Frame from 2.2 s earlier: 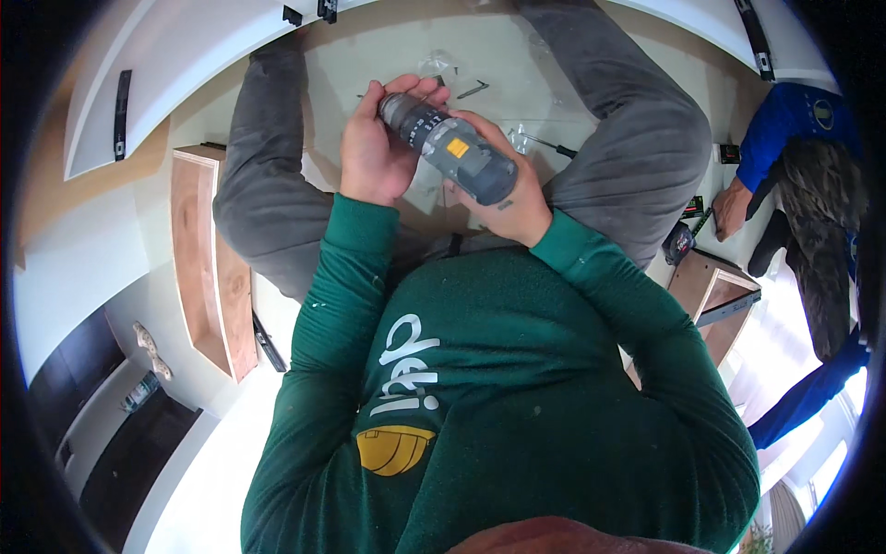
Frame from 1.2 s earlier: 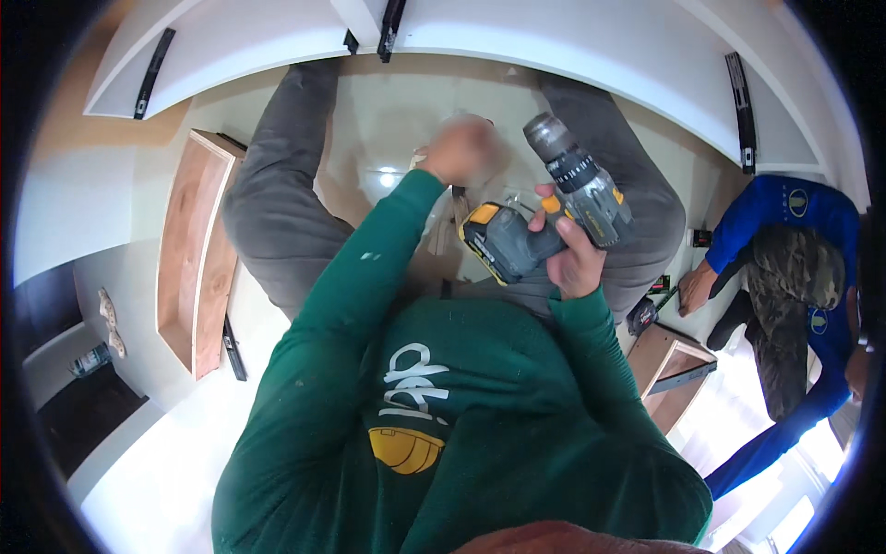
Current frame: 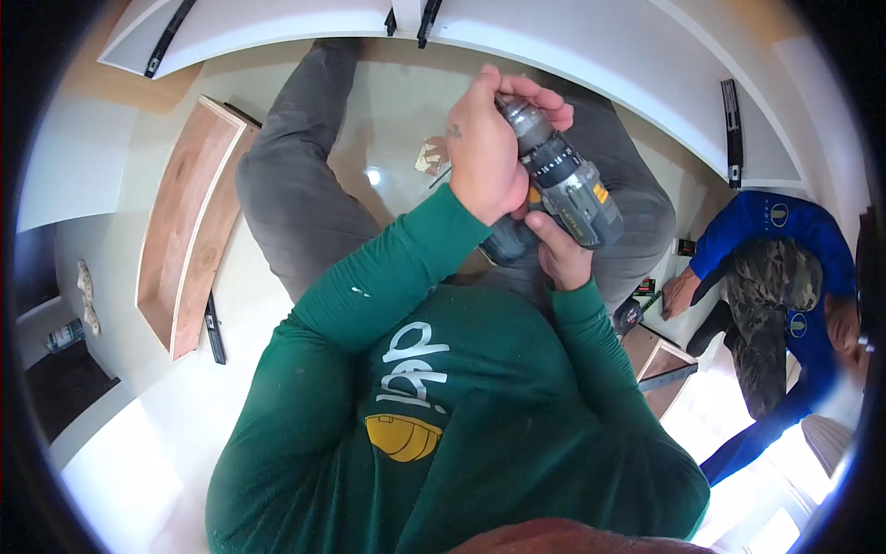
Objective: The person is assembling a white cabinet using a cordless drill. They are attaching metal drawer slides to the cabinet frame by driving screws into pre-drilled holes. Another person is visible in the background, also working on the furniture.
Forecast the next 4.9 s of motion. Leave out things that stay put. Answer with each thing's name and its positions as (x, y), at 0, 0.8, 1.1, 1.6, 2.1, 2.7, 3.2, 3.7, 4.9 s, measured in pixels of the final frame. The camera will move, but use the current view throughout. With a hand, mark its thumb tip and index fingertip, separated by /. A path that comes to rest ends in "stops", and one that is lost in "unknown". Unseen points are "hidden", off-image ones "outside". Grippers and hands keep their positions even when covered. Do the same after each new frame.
gray and yellow cordless drill: (561, 187) (549, 187) (548, 194) (538, 204) (526, 211) (496, 193) (541, 179) (561, 153) (557, 182)
metal screwdriver bit: hidden hidden hidden hidden hidden hidden (552, 108) (561, 66) (532, 79)
left hand: (486, 73)/(529, 94) (468, 75)/(507, 93) (476, 82)/(513, 102) (481, 85)/(509, 111) (505, 89)/(515, 120) (444, 105)/(450, 109) (457, 140)/(460, 131) (468, 106)/(469, 105) (464, 55)/(474, 53)
right hand: (524, 219)/(535, 187) (532, 209)/(548, 179) (511, 219)/(521, 194) (502, 221)/(532, 171) (513, 224)/(551, 169) (528, 221)/(562, 163) (518, 202)/(558, 153) (543, 172)/(549, 149) (573, 172)/(540, 161)

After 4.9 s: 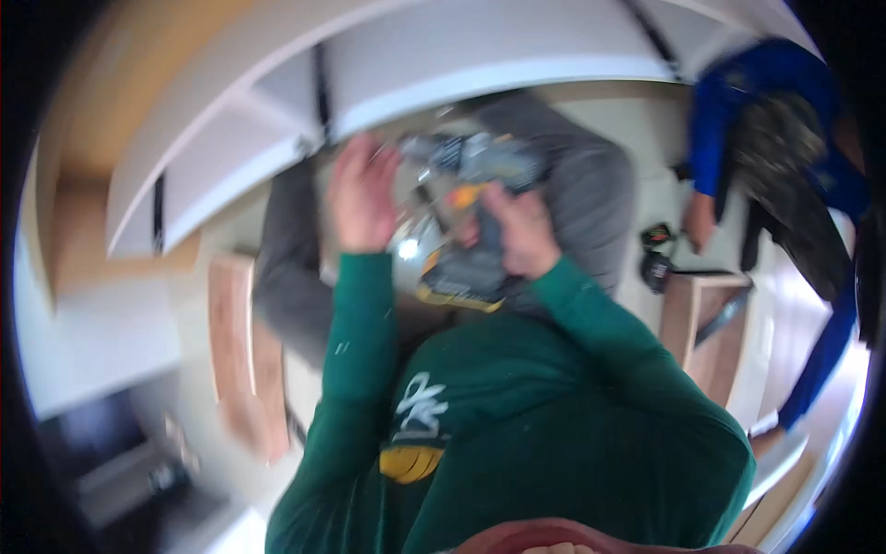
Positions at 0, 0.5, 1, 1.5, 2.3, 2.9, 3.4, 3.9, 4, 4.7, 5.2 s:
gray and yellow cordless drill: (482, 201) (486, 174) (402, 93) (375, 81) (353, 83) (348, 89) (337, 100) (349, 95) stops
metal screwdriver bit: (389, 144) (389, 105) (365, 60) (350, 32) hidden hidden hidden hidden hidden hidden hidden
left hand: (354, 148)/(363, 139) (355, 118)/(373, 117) (158, 128)/(189, 121) (166, 129)/(174, 112) (159, 140)/(168, 120) (162, 136)/(170, 117) (161, 144)/(169, 124) (167, 128)/(173, 111) (168, 126)/(175, 109) stops
right hand: (486, 185)/(460, 191) (498, 136)/(467, 143) (411, 20)/(399, 39) (384, 18)/(375, 32) (362, 18)/(349, 32) (356, 22)/(346, 37) (341, 35)/(332, 41) (350, 25)/(344, 32) stops

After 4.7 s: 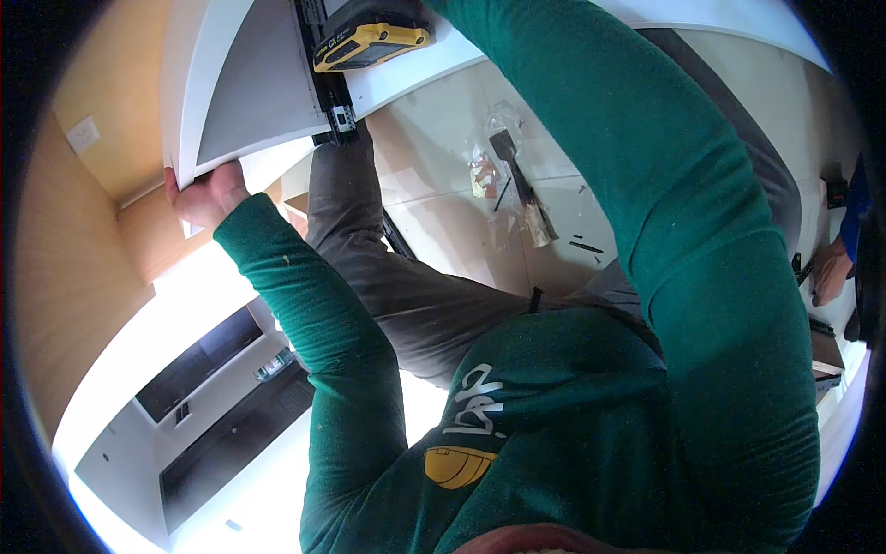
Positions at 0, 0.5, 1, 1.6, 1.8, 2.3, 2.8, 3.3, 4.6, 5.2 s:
gray and yellow cordless drill: (371, 33) (371, 33) (374, 32) (382, 26) (392, 19) outside (550, 22) (552, 279) (498, 186) (499, 200)
metal screwdriver bit: hidden hidden hidden hidden hidden hidden outside (429, 216) (536, 77) (539, 100)
left hand: (167, 169)/(169, 142) (166, 168)/(168, 141) (168, 163)/(171, 134) (168, 162)/(169, 133) (171, 157)/(171, 128) (206, 196)/(230, 152) (340, 203)/(335, 184) (544, 332)/(557, 248) (524, 220)/(505, 193) (529, 245)/(513, 205)
right hand: outside outside outside outside outside outside outside/(512, 2) (529, 297)/(555, 240) unknown

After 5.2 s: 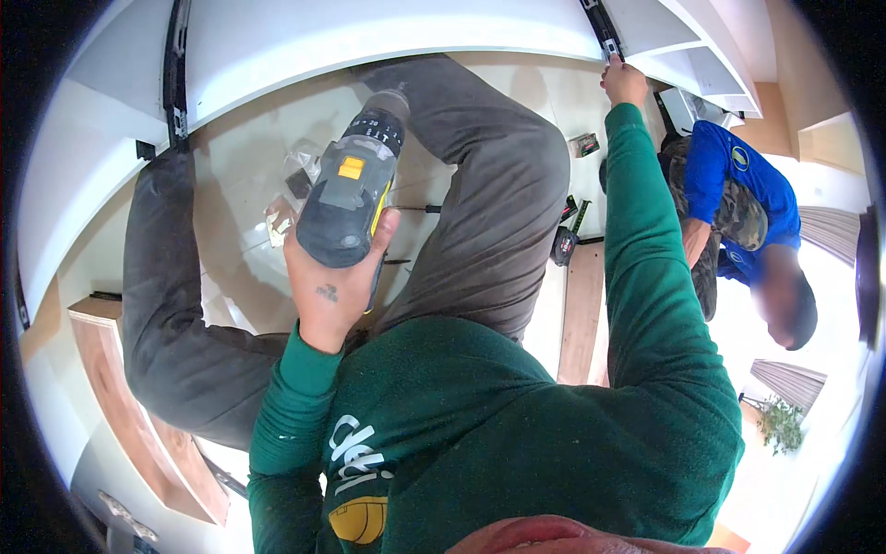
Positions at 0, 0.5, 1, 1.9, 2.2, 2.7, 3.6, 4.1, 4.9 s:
gray and yellow cordless drill: (353, 187) (346, 192) (308, 192) (458, 63) (543, 74) (586, 77) (573, 56) stops
metal screwdriver bit: (403, 87) (429, 86) hidden hidden hidden hidden hidden hidden hidden
left hand: (395, 217)/(363, 194) (383, 213)/(367, 194) (317, 174)/(323, 174) (460, 30)/(464, 47) (561, 18)/(555, 33) (620, 79)/(596, 90) (440, 86)/(431, 74) (441, 87)/(429, 74) (429, 95)/(419, 78)
right hand: (611, 55)/(608, 69) (602, 77)/(598, 90) (493, 163)/(489, 157) (475, 123)/(485, 52) (532, 99)/(547, 29) (562, 99)/(603, 67) (562, 73)/(587, 59) (565, 73)/(592, 60) (569, 75)/(592, 66)

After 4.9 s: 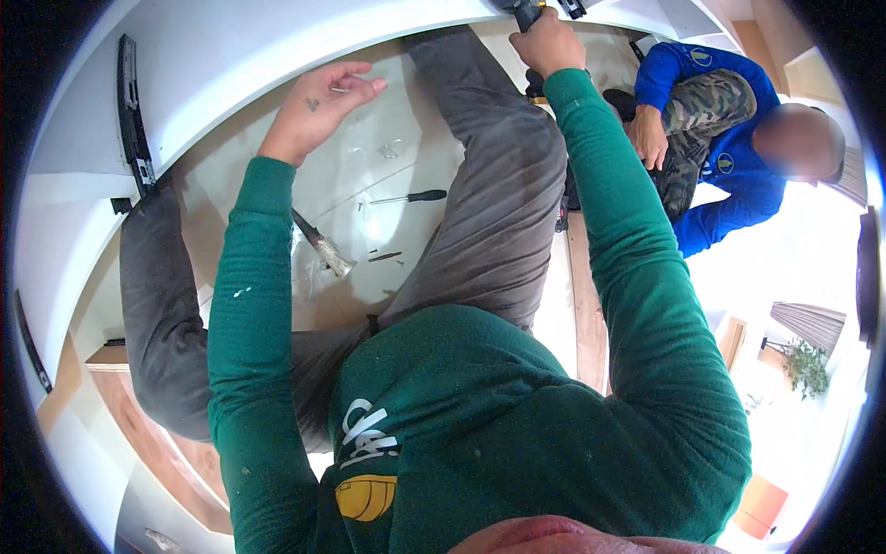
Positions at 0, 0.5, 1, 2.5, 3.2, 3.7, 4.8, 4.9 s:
gray and yellow cordless drill: (526, 17) (516, 56) (521, 63) (526, 27) (531, 17) (462, 25) outside outside
left hand: (376, 86)/(367, 71) (368, 95)/(356, 79) (359, 88)/(346, 76) (338, 72)/(338, 68) (344, 70)/(343, 72) (328, 25)/(337, 20) (239, 30)/(242, 30) (242, 29)/(243, 31)
right hand: (524, 36)/(547, 23) (506, 12)/(526, 11) (506, 18)/(535, 12) (509, 24)/(531, 19) (513, 39)/(543, 23) (487, 74)/(491, 18) (487, 11)/outside outside

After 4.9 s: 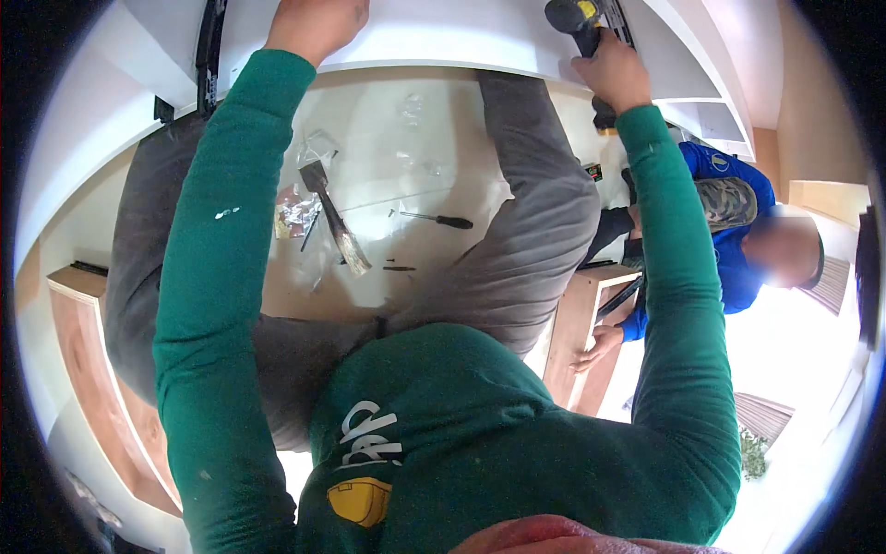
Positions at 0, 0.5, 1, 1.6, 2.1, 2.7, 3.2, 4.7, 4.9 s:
gray and yellow cordless drill: (584, 35) (586, 46) (591, 56) (591, 55) (589, 53) (587, 53) hidden hidden hidden
right hand: (578, 58)/(599, 39) (571, 10)/(594, 12) stops

